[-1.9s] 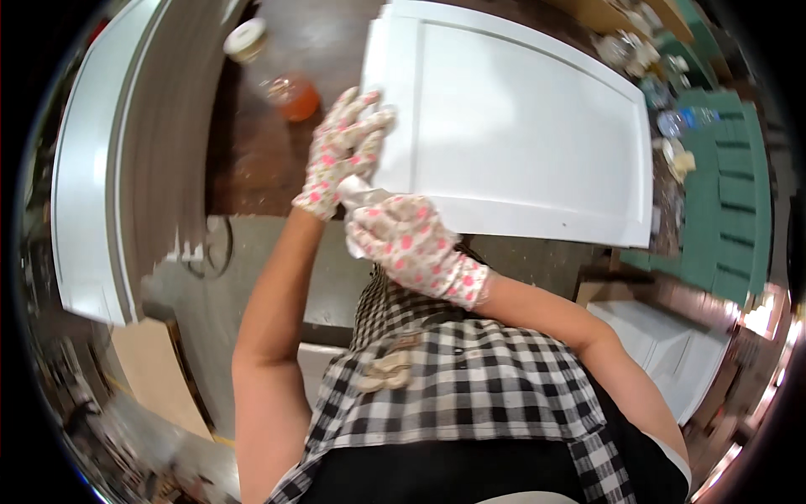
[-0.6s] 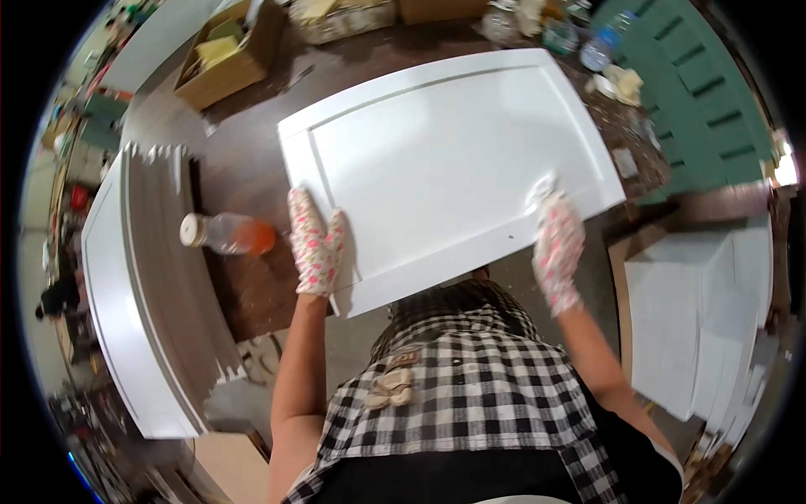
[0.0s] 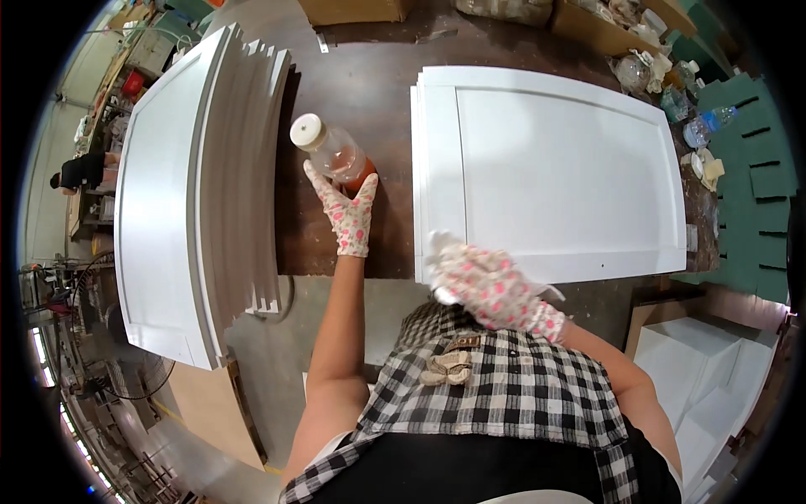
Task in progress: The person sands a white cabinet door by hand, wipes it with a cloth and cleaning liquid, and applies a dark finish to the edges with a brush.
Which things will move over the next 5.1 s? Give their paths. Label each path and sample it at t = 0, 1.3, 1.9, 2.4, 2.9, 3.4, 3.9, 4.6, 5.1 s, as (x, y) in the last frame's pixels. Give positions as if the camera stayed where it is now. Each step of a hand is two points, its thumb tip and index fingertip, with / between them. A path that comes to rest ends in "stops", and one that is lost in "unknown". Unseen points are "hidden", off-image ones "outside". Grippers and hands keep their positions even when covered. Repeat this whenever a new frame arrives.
white wiping cloth: (446, 258) (699, 229) (639, 99) (707, 282) (692, 208) (689, 199) stops
small plastic-wrapped tub of white filler: hidden hidden hidden hidden hidden hidden (612, 77) (625, 85) (681, 148)
round clear bottle with white cap and handle: (632, 71) (632, 71) (632, 71) (632, 71) (632, 71) (619, 70) (654, 64) (625, 71) (625, 71)
clear bottle of reddish-orange liquid: (336, 156) (336, 106) stops
left hand: (373, 176)/(310, 161) (580, 211)/(590, 188) (645, 266)/(655, 256) (648, 260)/(653, 253) (634, 139)/(637, 135) (593, 87)/(584, 73) (609, 90)/(608, 53) (646, 110)/(601, 53) (696, 189)/(655, 115)
right hand: (459, 301)/(441, 276) (691, 221)/(691, 209) (630, 107)/(624, 97) (695, 271)/(693, 259) (680, 194)/(683, 180) (621, 48)/(616, 37) (663, 52)/(661, 42) (669, 98)/(668, 73) (692, 166)/(695, 153)

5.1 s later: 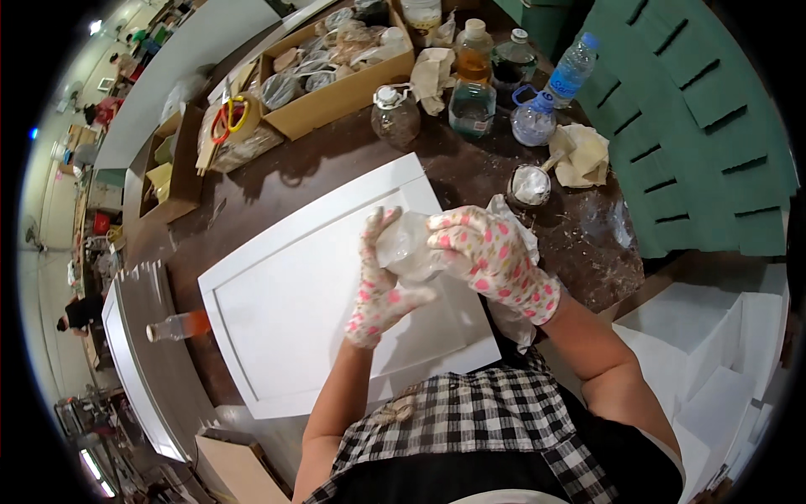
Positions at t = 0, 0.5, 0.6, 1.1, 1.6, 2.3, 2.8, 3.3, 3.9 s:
small plastic-wrapped tub of white filler: (408, 246) (439, 282) (437, 280) (408, 250) (409, 253) (377, 272) (411, 295) (415, 307) (420, 315)
narrow black scraper blade: hidden hidden hidden hidden hidden hidden (450, 268) (438, 294) (448, 284)
left hand: (441, 299)/(377, 208) (445, 326)/(409, 222) (440, 322)/(419, 234) (420, 290)/(396, 216) (420, 291)/(395, 229) (395, 303)/(365, 249) (427, 335)/(398, 262) (424, 349)/(402, 271) (434, 348)/(414, 281)
right hand: (444, 255)/(434, 240) (430, 244)/(418, 233) (428, 244)/(414, 229) (446, 225)/(445, 221) (456, 153)/(458, 148) (518, 90)/(516, 82) (474, 278)/(461, 268) (474, 290)/(446, 276) (458, 282)/(439, 264)

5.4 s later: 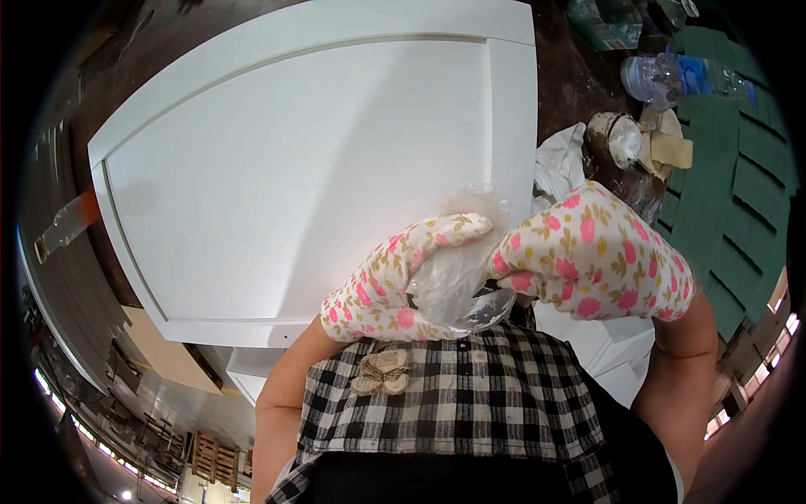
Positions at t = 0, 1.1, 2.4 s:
small plastic-wrapped tub of white filler: (460, 285) (433, 257) (423, 280)
narrow black scraper blade: (494, 287) (572, 147) (543, 70)
left hand: (463, 319)/(467, 240) (442, 309)/(429, 207) (422, 315)/(416, 230)
right hand: (492, 284)/(490, 262) (599, 196)/(590, 143) (577, 121)/(554, 66)

